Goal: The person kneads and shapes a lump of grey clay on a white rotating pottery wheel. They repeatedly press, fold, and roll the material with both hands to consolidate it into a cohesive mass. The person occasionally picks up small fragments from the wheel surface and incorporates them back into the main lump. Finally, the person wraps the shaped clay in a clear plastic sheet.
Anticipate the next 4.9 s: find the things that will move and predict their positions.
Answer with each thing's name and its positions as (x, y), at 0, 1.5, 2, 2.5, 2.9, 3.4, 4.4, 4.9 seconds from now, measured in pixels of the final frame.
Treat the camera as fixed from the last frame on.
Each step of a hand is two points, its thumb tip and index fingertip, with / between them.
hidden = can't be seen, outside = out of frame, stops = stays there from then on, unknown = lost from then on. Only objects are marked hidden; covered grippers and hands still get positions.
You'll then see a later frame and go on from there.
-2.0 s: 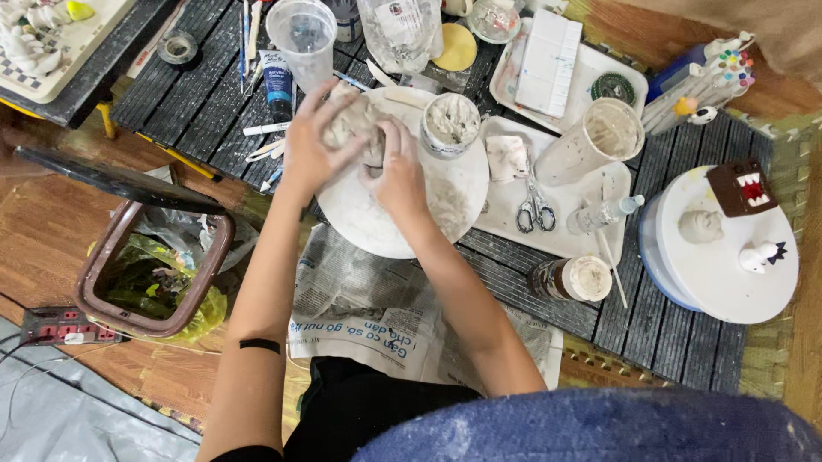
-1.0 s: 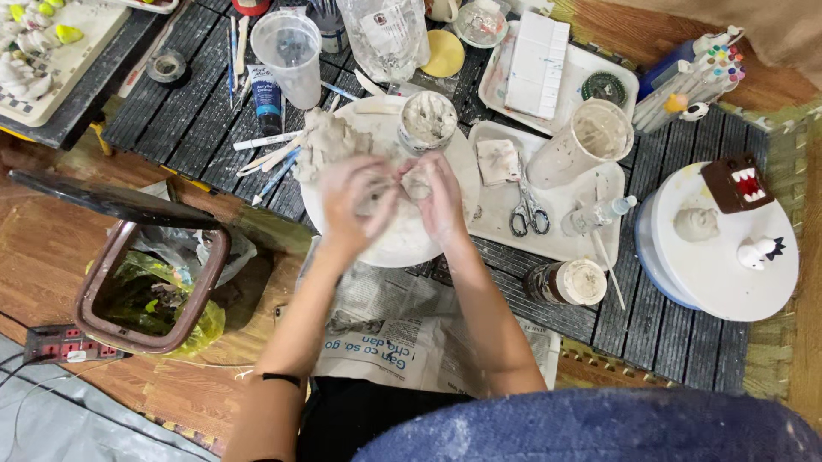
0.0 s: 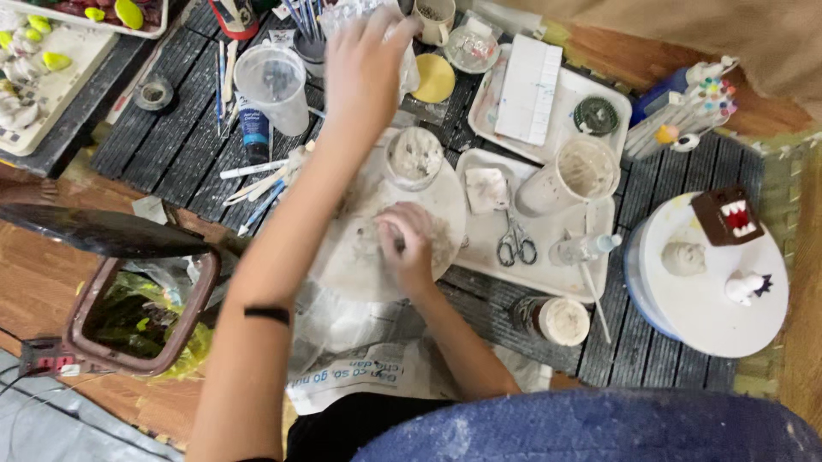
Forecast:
clear plastic wrap with clay block: (372, 45) (399, 137) (387, 147) (407, 150) (415, 150) (411, 155) (383, 162) (390, 160)
left hand: (389, 66)/(404, 38) (360, 180)/(274, 161) (376, 213)/(371, 190) (381, 221)/(384, 214) (389, 223)/(386, 203) (391, 220)/(363, 182) (384, 236)/(346, 198) (384, 240)/(374, 213)
right hand: (382, 225)/(378, 222) (454, 175)/(451, 153) (436, 201)/(437, 170) (451, 205)/(464, 179) (446, 211)/(460, 180) (431, 228)/(462, 203) (403, 202)/(404, 196) (396, 205)/(399, 180)

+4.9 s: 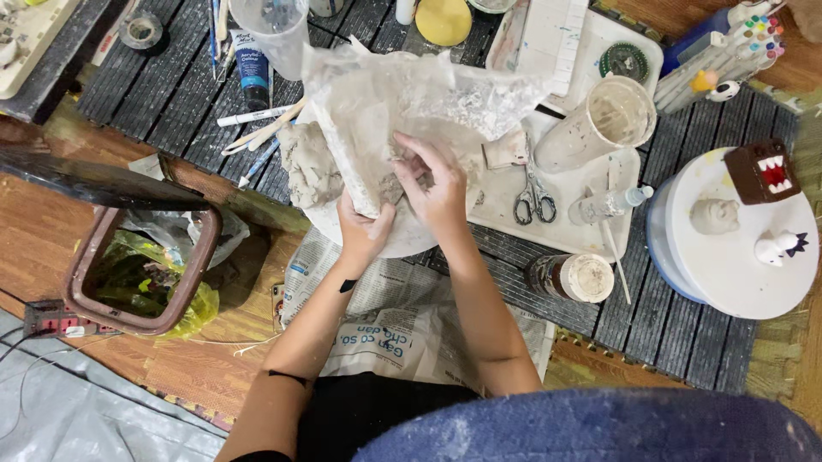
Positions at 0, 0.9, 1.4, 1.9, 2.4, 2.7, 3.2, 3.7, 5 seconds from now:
small piece of grey clay: (392, 189) (392, 189) (392, 189) (392, 189) (419, 172) (411, 169) (408, 179) hidden hidden
clear plastic wrap with clay block: (392, 115) (394, 118) (392, 126) (369, 104) (373, 101) (365, 95) (368, 104) (433, 115) (462, 106)
left hand: (386, 202)/(375, 174) (380, 203)/(348, 158) (385, 206)/(357, 163) (363, 182)/(339, 163) (360, 180)/(363, 173) (357, 173)/(346, 151) (370, 192)/(346, 163) (384, 174)/(369, 140) (407, 155)/(391, 118)
right hand: (397, 163)/(400, 136) (401, 181)/(411, 156) (411, 171)/(412, 164) (433, 200)/(442, 164) (409, 187)/(425, 162) (404, 171)/(422, 152) (410, 189)/(434, 148) (441, 156)/(457, 134) (454, 118)/(459, 106)

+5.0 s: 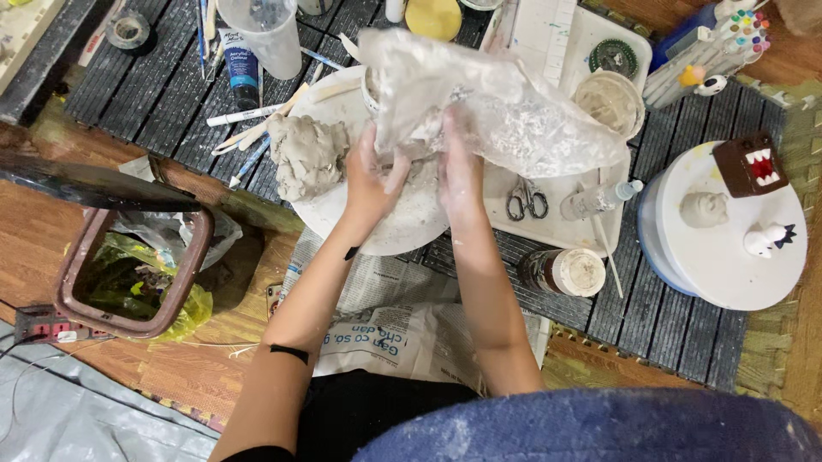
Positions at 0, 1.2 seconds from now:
clear plastic wrap with clay block: (456, 103) (460, 83)
left hand: (401, 153)/(385, 116) (391, 160)/(390, 154)

